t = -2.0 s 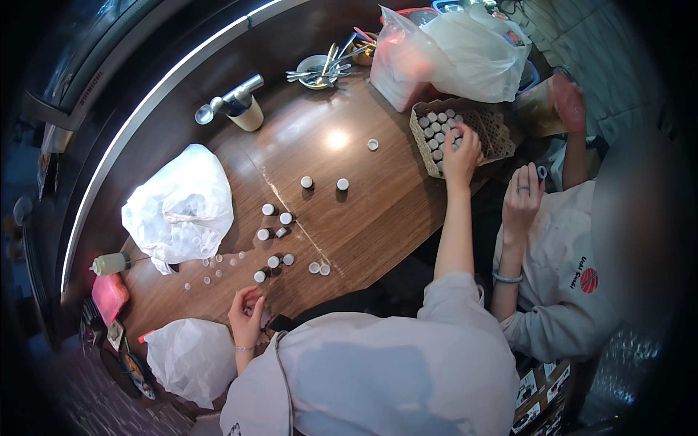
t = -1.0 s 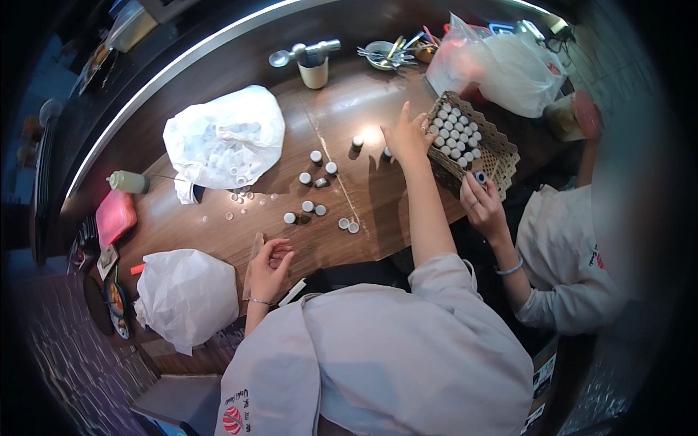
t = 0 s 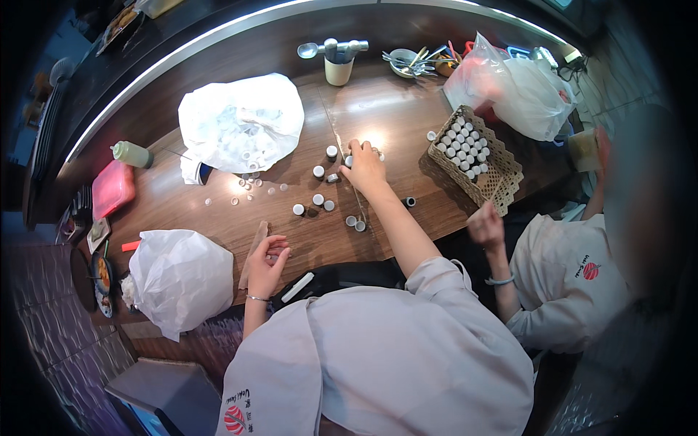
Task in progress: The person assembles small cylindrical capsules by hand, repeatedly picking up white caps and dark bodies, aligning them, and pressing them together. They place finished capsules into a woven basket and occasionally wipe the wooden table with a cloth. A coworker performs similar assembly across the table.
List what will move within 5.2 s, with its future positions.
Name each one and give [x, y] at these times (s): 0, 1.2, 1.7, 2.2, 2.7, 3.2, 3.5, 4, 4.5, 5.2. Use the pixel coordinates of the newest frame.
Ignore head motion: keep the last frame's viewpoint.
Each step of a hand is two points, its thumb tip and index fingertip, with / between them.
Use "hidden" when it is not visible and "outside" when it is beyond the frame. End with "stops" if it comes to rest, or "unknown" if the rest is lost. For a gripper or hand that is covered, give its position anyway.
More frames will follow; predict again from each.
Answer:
small dark bottle with white cap: hidden [411, 152] [492, 162] [481, 154] hidden hidden hidden hidden hidden hidden
small dark bottle with white cap: [349, 161] [404, 147] hidden hidden hidden hidden hidden hidden hidden hidden
small dark bottle with white cap: [332, 153] [332, 153] [332, 153] [332, 153] [343, 149] [354, 146] [497, 162] [492, 155] hidden hidden
small dark bottle with white cap: [318, 172] [318, 172] [318, 172] [318, 172] [319, 164] [350, 148] [491, 160] hidden hidden hidden
small dark bottle with white cap: [317, 201] [317, 201] [317, 201] [317, 201] [317, 201] [317, 201] [317, 201] [317, 201] [317, 201] [338, 176]
small dark bottle with white cap: [299, 209] [299, 209] [299, 209] [299, 209] [299, 209] [299, 209] [299, 209] [299, 209] [299, 209] [332, 179]
left hand: [288, 252]/[284, 239] [289, 252]/[286, 241] [290, 250]/[287, 239] [292, 254]/[289, 244] [281, 262]/[275, 252] [278, 257]/[275, 247] [283, 256]/[280, 247] [290, 257]/[288, 248] [295, 256]/[290, 247] [281, 262]/[277, 253]
right hand: [342, 172]/[352, 146] [398, 155]/[410, 145] [482, 159]/[492, 155] [464, 145]/[475, 133] [314, 178]/[315, 155] [345, 156]/[351, 147] [487, 162]/[495, 156] [491, 167]/[494, 148] [367, 173]/[378, 141] [336, 189]/[334, 173]

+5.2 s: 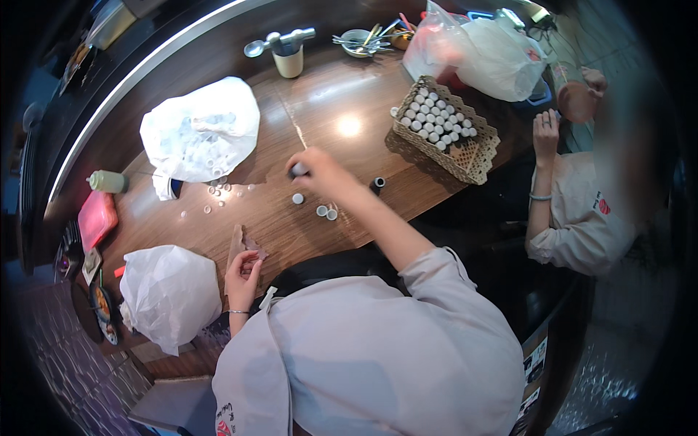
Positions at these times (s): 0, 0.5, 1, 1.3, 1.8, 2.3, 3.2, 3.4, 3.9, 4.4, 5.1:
small dark bottle with white cap: [299, 168] [477, 134] [482, 134] hidden hidden hidden hidden hidden hidden hidden hidden
small clear plastic plug: [251, 186] [251, 186] [251, 186] [251, 186] [251, 186] [253, 188] [257, 191] [270, 184] [380, 180] [378, 180] hidden
left hand: [260, 263]/[255, 254] [267, 255]/[263, 247] [270, 259]/[266, 251] [269, 258]/[264, 250] [261, 271]/[255, 262] [249, 288]/[243, 280] [248, 278]/[244, 269] [250, 279]/[245, 269] [249, 243]/[245, 236] [220, 202]/[215, 199] [226, 274]/[220, 269]
right hand: [300, 181]/[297, 166] [475, 141]/[477, 130] [481, 136]/[484, 127] [460, 143]/[463, 141] [297, 178]/[294, 166] [259, 191]/[259, 182] [261, 198]/[258, 189] [280, 189]/[279, 179] [384, 185]/[387, 176] [381, 187]/[385, 177] [241, 194]/[236, 184]

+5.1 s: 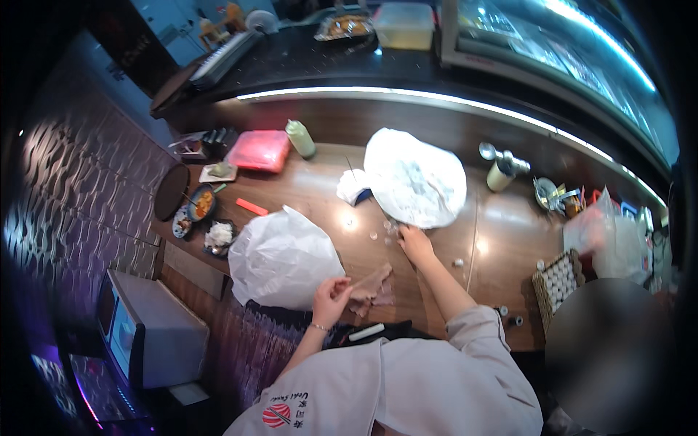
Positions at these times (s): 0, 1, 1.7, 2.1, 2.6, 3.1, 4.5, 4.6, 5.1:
small dark bottle: [516, 320] [516, 320] [516, 320] [516, 320] [525, 317] [454, 284] [456, 293] [458, 293] [454, 315]
white screw cap: [445, 281] [445, 281] [445, 281] [445, 281] [443, 279] [428, 278] [458, 294] [460, 294] [454, 314]
small clear plastic plug: [399, 231] [521, 282] [515, 314] [514, 313] [522, 315] [448, 282] hidden hidden hidden
left hand: [351, 289]/[348, 282] [378, 289]/[377, 283] [395, 289]/[396, 283] [402, 288]/[402, 283] [440, 286]/[442, 277] [427, 286]/[430, 274] [456, 304]/[460, 295] [460, 303]/[462, 293] [451, 329]/[448, 326]
right hand: [400, 243]/[402, 234] [516, 288]/[520, 282] [514, 320]/[519, 313] [513, 317]/[517, 311] [513, 314]/[524, 306] [445, 287]/[454, 267] [464, 301]/[462, 284] [466, 304]/[465, 286] [461, 323]/[459, 309]

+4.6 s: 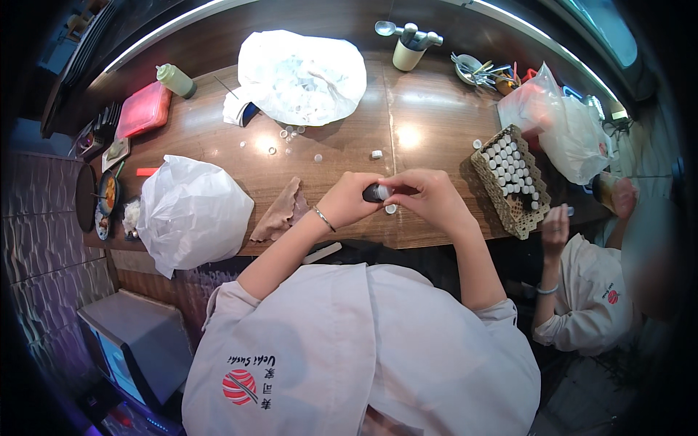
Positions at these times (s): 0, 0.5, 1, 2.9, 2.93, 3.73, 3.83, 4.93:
small dark bottle: [374, 193] [370, 219] [379, 211] [496, 176] [510, 182] hidden hidden hidden
white screw cap: [383, 192] [377, 220] [388, 211] hidden hidden hidden hidden hidden
white screw cap: [376, 154] [376, 154] [376, 154] [376, 154] [376, 154] [376, 154] [371, 155] [476, 216]
left hand: [387, 203]/[388, 190] [382, 237]/[378, 234] [393, 231]/[389, 224] [357, 206]/[358, 181] [349, 206]/[349, 182] [322, 213]/[320, 198] [323, 213]/[321, 198] [438, 212]/[442, 200]
right hand: [393, 203]/[386, 182] [389, 229]/[381, 213] [387, 224]/[393, 205] [489, 178]/[492, 178] [511, 178]/[513, 180] [389, 153]/[404, 141] [361, 158]/[378, 150] [473, 221]/[470, 213]

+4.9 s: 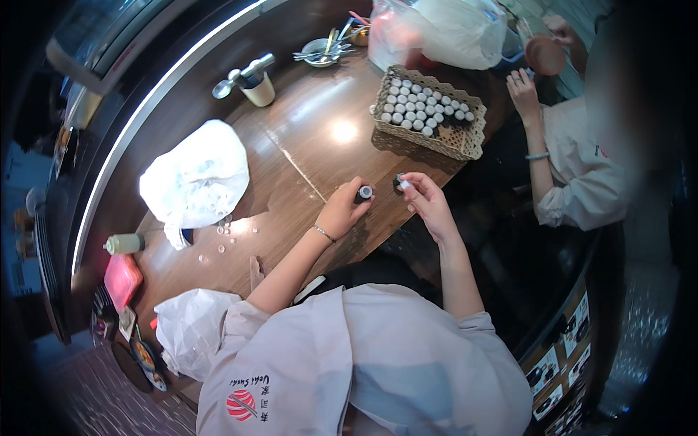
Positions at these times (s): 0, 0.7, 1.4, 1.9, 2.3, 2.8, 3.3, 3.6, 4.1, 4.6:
small dark bottle: [363, 194] [335, 259] [329, 246] [322, 256] [329, 278] [307, 243] [393, 153] [453, 130] hidden hidden
white screw cap: [404, 182] [374, 208] [331, 245] [327, 254] [332, 276] [373, 208] [405, 150] [452, 128] hidden hidden
white screw cap: [373, 109] [373, 109] [373, 109] [373, 109] [373, 109] [373, 109] [373, 109] [373, 109] [365, 109] [335, 142]
left hand: [373, 202]/[369, 189] [359, 259]/[360, 251] [351, 243]/[346, 224] [347, 259]/[344, 242] [347, 290]/[350, 277] [326, 253]/[320, 250] [323, 248]/[307, 224] [306, 268]/[293, 249] [297, 270]/[283, 255] [253, 259]/[246, 256]
right hand: [406, 186]/[401, 180] [359, 258]/[333, 261] [338, 254]/[335, 234] [336, 262]/[324, 245] [331, 286]/[332, 266] [303, 246]/[311, 239] [400, 159]/[409, 155] [452, 135]/[456, 124] [360, 106]/[358, 97] [363, 117]/[364, 119]

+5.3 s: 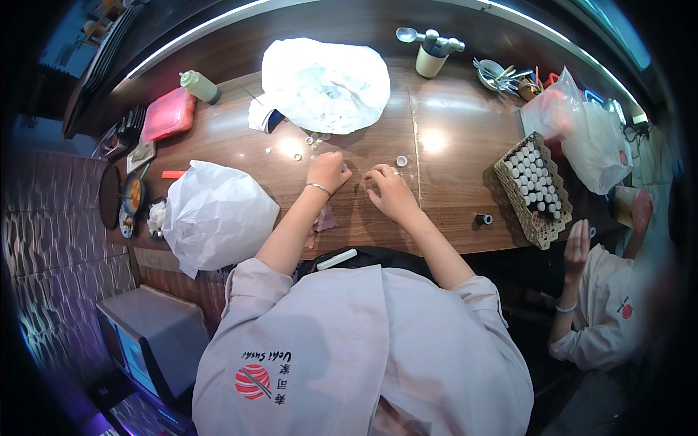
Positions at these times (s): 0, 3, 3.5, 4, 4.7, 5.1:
right hand: [371, 192]/[370, 179] [307, 350]/[321, 350] [310, 286]/[314, 279] [348, 195]/[359, 189] [344, 163]/[347, 158] [354, 166]/[357, 159]

